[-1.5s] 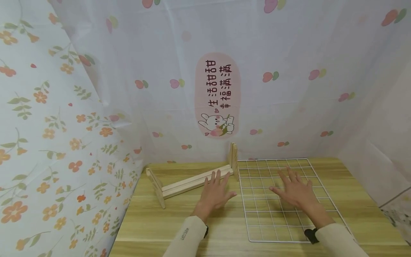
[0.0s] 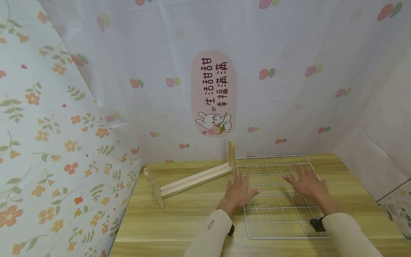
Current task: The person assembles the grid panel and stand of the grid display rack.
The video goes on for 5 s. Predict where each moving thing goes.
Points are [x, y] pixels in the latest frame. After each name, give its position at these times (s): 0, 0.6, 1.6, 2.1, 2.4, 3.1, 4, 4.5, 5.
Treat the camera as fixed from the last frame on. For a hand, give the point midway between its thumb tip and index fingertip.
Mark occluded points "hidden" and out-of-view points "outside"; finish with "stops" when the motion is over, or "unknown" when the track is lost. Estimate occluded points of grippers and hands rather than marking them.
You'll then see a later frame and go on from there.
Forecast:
left hand: [257, 180] [257, 177] [249, 172] [250, 173] stops
right hand: [293, 172] [299, 169] [304, 166] [303, 169] [302, 171] [301, 173] stops

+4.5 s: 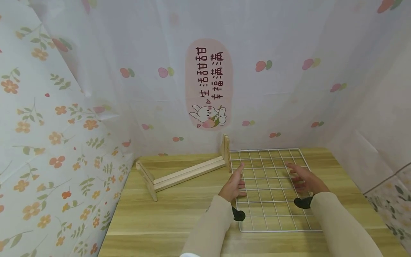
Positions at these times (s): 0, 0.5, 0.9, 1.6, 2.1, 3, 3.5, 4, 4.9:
white wire grid panel: [276, 186] [277, 184] [277, 183] [277, 180] [277, 177] [277, 172] [278, 170] [278, 167] [278, 163]
left hand: [245, 169] [246, 168] [246, 167] [246, 164] [246, 161] [249, 158] [250, 156] stops
right hand: [293, 169] [293, 168] [294, 168] [294, 167] [294, 165] [295, 161] [296, 159] [297, 157] [299, 153]

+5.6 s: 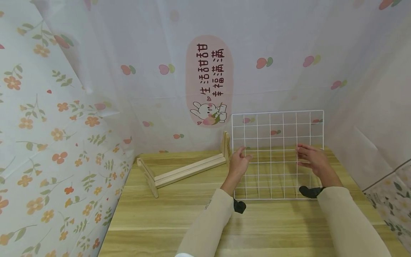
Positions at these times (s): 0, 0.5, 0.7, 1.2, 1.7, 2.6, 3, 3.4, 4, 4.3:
white wire grid panel: [278, 156] [278, 152] [278, 152] [278, 150] [278, 149] stops

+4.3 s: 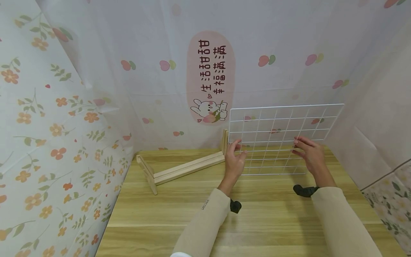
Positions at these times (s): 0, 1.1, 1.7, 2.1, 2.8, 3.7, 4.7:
white wire grid panel: [277, 145] [277, 146] [277, 143] [275, 142] [274, 141] [274, 138] [270, 136]
left hand: [247, 146] [247, 146] [246, 145] [244, 144] [240, 143] [230, 140] [216, 140]
right hand: [298, 140] [298, 140] [298, 137] [296, 135] [295, 134] [295, 131] [291, 129]

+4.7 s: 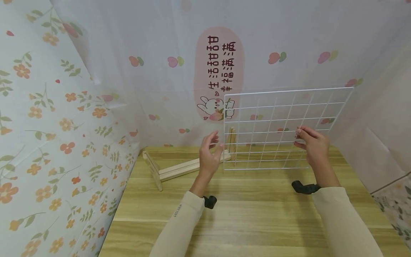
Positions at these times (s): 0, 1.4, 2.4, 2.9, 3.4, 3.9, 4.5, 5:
white wire grid panel: [278, 136] [278, 134] [276, 130] [273, 129] [269, 128] stops
left hand: [223, 138] [199, 139] [178, 141] [168, 144] [162, 146] [155, 147] [149, 150] [145, 152]
right hand: [300, 128] [301, 126] [299, 123] [296, 122] [292, 121] stops

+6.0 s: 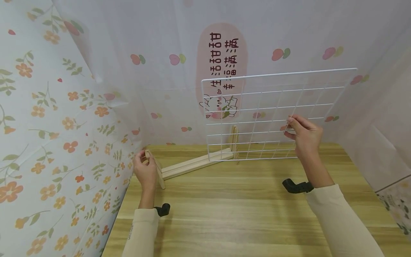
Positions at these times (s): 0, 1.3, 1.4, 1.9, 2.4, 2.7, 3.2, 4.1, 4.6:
white wire grid panel: [268, 124] [265, 121] [265, 120] [264, 118] [263, 117] [263, 116] [262, 114] [254, 113] [251, 111]
wooden rack stand: [196, 163] [197, 162] [198, 163] [203, 162] [206, 163] [208, 163] [212, 162] [219, 161] [221, 161]
left hand: [148, 154] [151, 154] [152, 154] [157, 152] [161, 150] [163, 149] [167, 148] [175, 146] [178, 144]
right hand: [292, 117] [291, 113] [291, 113] [291, 110] [291, 109] [290, 108] [290, 107] [283, 103] [280, 101]

